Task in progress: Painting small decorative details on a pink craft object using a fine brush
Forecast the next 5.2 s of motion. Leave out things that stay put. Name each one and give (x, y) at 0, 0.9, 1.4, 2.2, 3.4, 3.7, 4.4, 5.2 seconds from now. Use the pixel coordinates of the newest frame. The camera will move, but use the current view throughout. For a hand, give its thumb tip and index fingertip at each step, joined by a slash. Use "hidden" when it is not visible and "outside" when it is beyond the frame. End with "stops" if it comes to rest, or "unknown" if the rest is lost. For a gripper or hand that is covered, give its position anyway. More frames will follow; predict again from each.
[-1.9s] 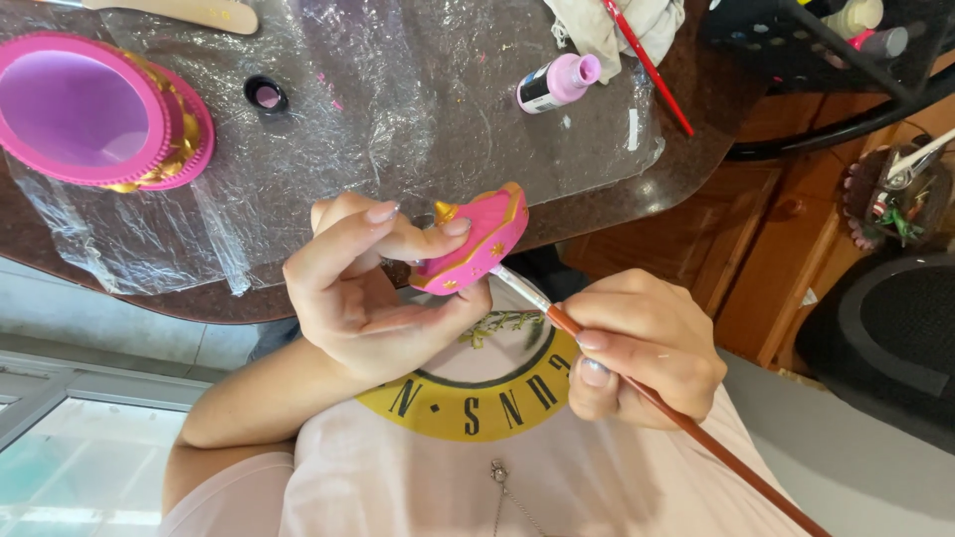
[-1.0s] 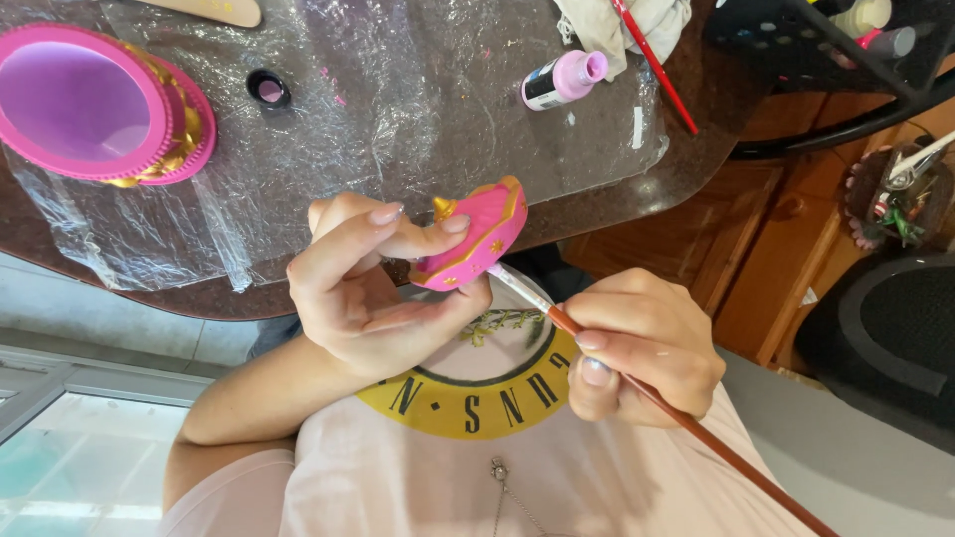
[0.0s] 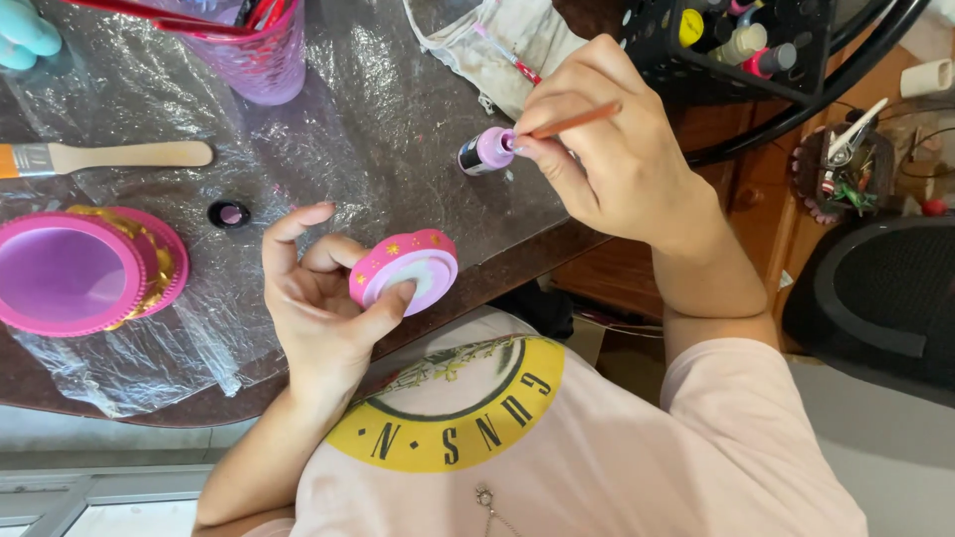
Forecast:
pink lid with gold stars: (404, 272) (404, 275) (411, 283) (407, 287) (419, 287) stops
fine paintbrush with orange-brown handle: (561, 125) (671, 265) (592, 391) (587, 387) (609, 362) (620, 338) (600, 362) (584, 368)
left hand: (408, 283)/(327, 215) (409, 282)/(323, 215) (425, 291)/(321, 253) (418, 296)/(324, 271) (416, 298)/(317, 264) (414, 301)/(309, 262) (421, 300)/(320, 244) (421, 300)/(317, 240)
right hand: (519, 139)/(527, 132) (612, 231)/(610, 214) (533, 372)/(538, 352) (527, 361)/(537, 341) (536, 347)/(536, 328) (556, 322)/(559, 301) (540, 348)/(539, 324) (531, 350)/(534, 327)

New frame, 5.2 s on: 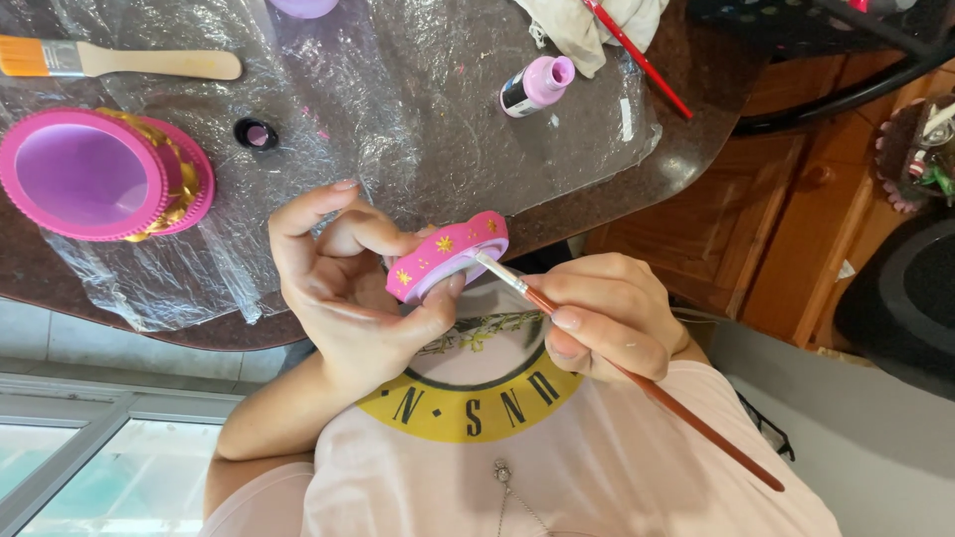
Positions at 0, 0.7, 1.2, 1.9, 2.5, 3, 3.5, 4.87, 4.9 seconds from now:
pink lid with gold stars: (448, 257) (445, 253) (440, 248) (435, 240) (433, 259) (428, 264) (432, 264) stops
fine paintbrush with orange-brown handle: (624, 368) (651, 355) (626, 359) (612, 377) (611, 364) (571, 379) (581, 367) (623, 324) (622, 323)
left hand: (452, 271)/(347, 196) (448, 267)/(345, 190) (445, 263)/(348, 175) (438, 251)/(345, 173) (448, 270)/(348, 217) (452, 280)/(347, 222) (442, 278)/(349, 224) stops
right hand: (566, 341)/(573, 316) (588, 320)/(591, 300) (571, 330)/(574, 302) (563, 347)/(564, 322) (571, 344)/(571, 320) (529, 369)/(531, 345) (534, 353)/(535, 332) (525, 321)/(527, 305) (524, 321)/(525, 304)

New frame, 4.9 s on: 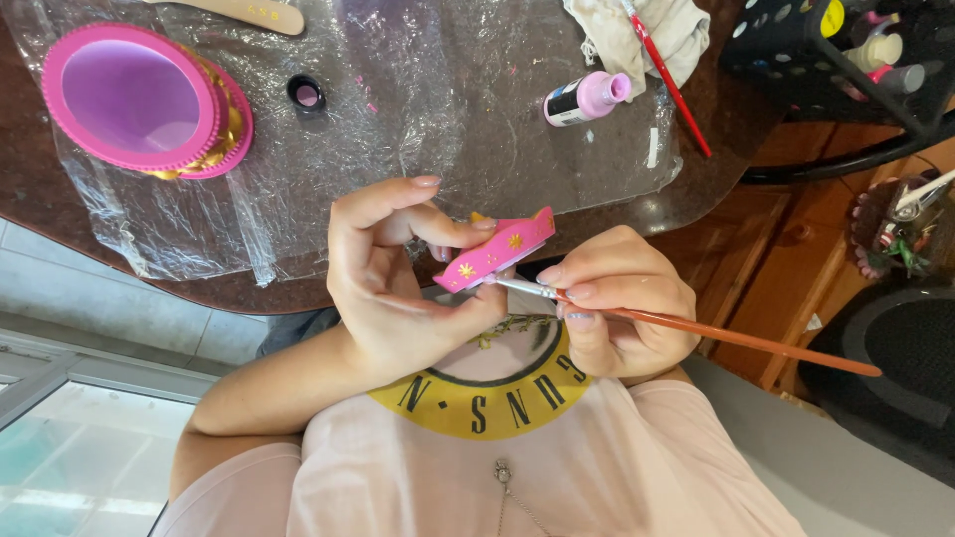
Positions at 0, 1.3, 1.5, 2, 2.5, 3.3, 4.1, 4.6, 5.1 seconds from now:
fine paintbrush with orange-brown handle: (680, 324) (675, 341) (684, 336) (693, 326) (709, 317) (714, 307) (705, 315) (706, 313) (699, 317)
right hand: (580, 311)/(578, 296) (576, 320)/(575, 309) (580, 318)/(580, 304) (595, 312)/(597, 297) (624, 298)/(625, 287) (631, 291)/(630, 277) (627, 304)/(629, 290) (628, 302)/(627, 287) (618, 306)/(618, 291)

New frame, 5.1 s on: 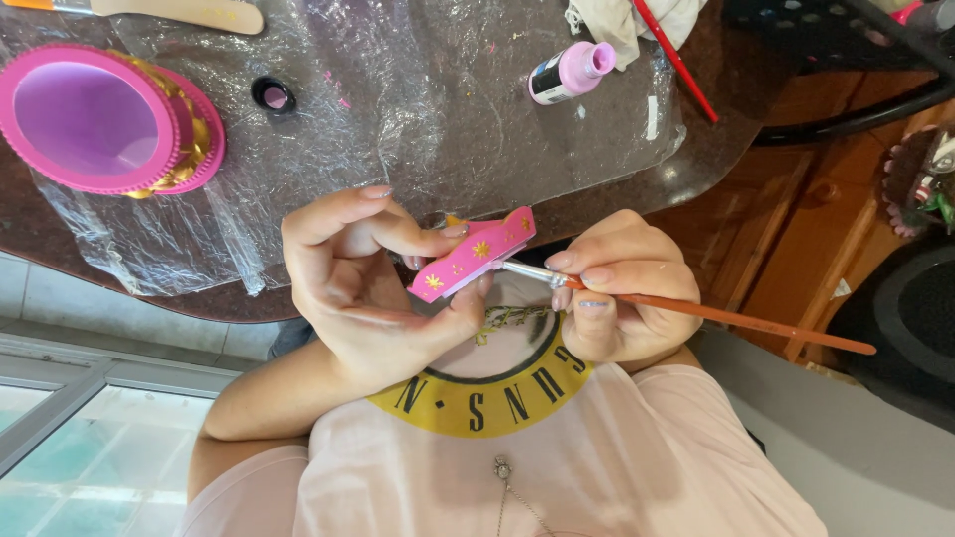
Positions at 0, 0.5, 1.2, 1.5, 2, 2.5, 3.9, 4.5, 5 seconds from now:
pink lid with gold stars: (473, 254) (472, 256) (461, 221) (453, 209) (439, 206) (457, 211) (433, 57) (436, 81) (429, 77)
fine paintbrush with orange-brown handle: (682, 306) (694, 297) (681, 366) (623, 348) (718, 300) (721, 275) (702, 268) (771, 128) (668, 151)
left hand: (479, 270)/(375, 206) (473, 270)/(373, 207) (462, 229)/(383, 134) (458, 215)/(362, 125) (453, 209)/(405, 195) (470, 215)/(416, 146) (431, 27)/outside outside outside
right hand: (594, 298)/(597, 281) (608, 289)/(609, 270) (616, 326)/(627, 311) (571, 310)/(555, 282) (668, 266)/(646, 240) (669, 245)/(648, 222) (660, 242)/(638, 226) (685, 94)/(678, 76) (626, 111)/(617, 100)

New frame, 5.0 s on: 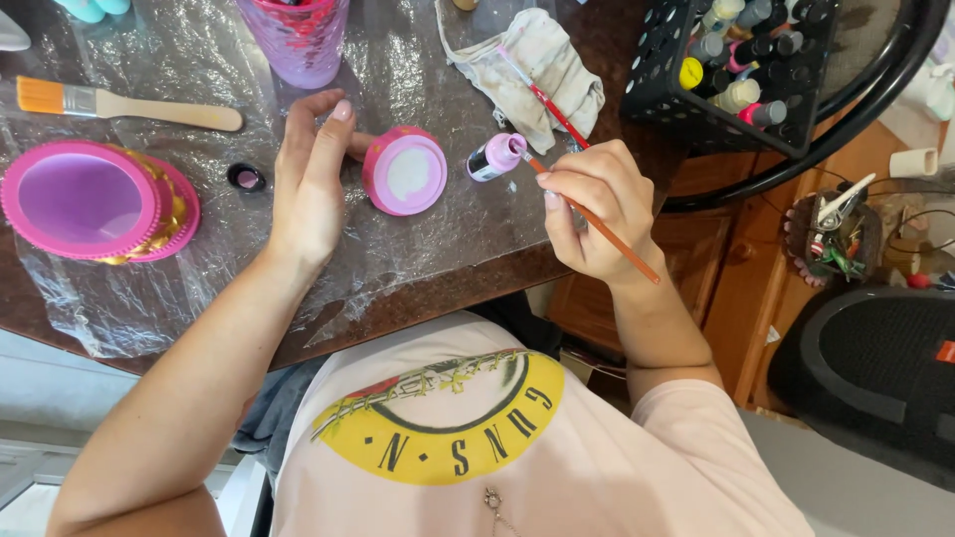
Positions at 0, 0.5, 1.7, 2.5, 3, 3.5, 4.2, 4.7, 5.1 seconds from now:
fine paintbrush with orange-brown handle: (588, 213) (639, 250) (472, 238) (468, 246) (620, 222) (593, 193) (536, 235) (487, 237) (481, 233)
right hand: (555, 187)/(547, 180) (599, 232)/(603, 223) (452, 223)/(438, 219) (446, 229)/(435, 229) (601, 215)/(606, 208) (562, 175)/(548, 173) (504, 219)/(508, 218) (463, 220)/(458, 216) (457, 219)/(451, 214)

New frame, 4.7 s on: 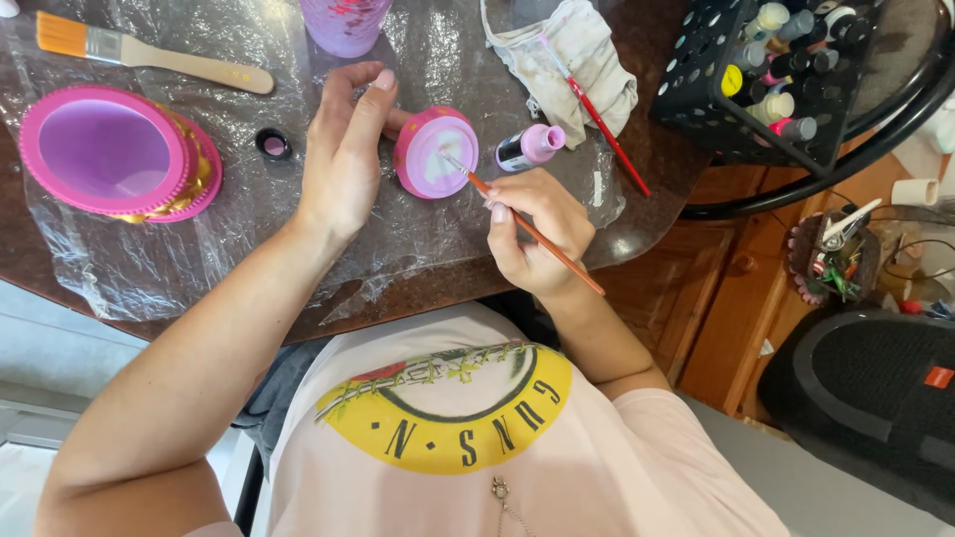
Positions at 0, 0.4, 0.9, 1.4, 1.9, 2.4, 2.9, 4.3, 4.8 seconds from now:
fine paintbrush with orange-brown handle: (522, 222) (517, 218) (519, 206) (534, 212) (672, 186) (635, 76) (702, 114) (531, 233) (533, 231)
right hand: (501, 203)/(494, 198) (495, 201)/(487, 196) (500, 191)/(489, 182) (516, 188)/(507, 187) (637, 157)/(627, 160) (629, 50)/(614, 82) (675, 94)/(657, 106) (507, 216)/(497, 205) (507, 214)/(503, 205)

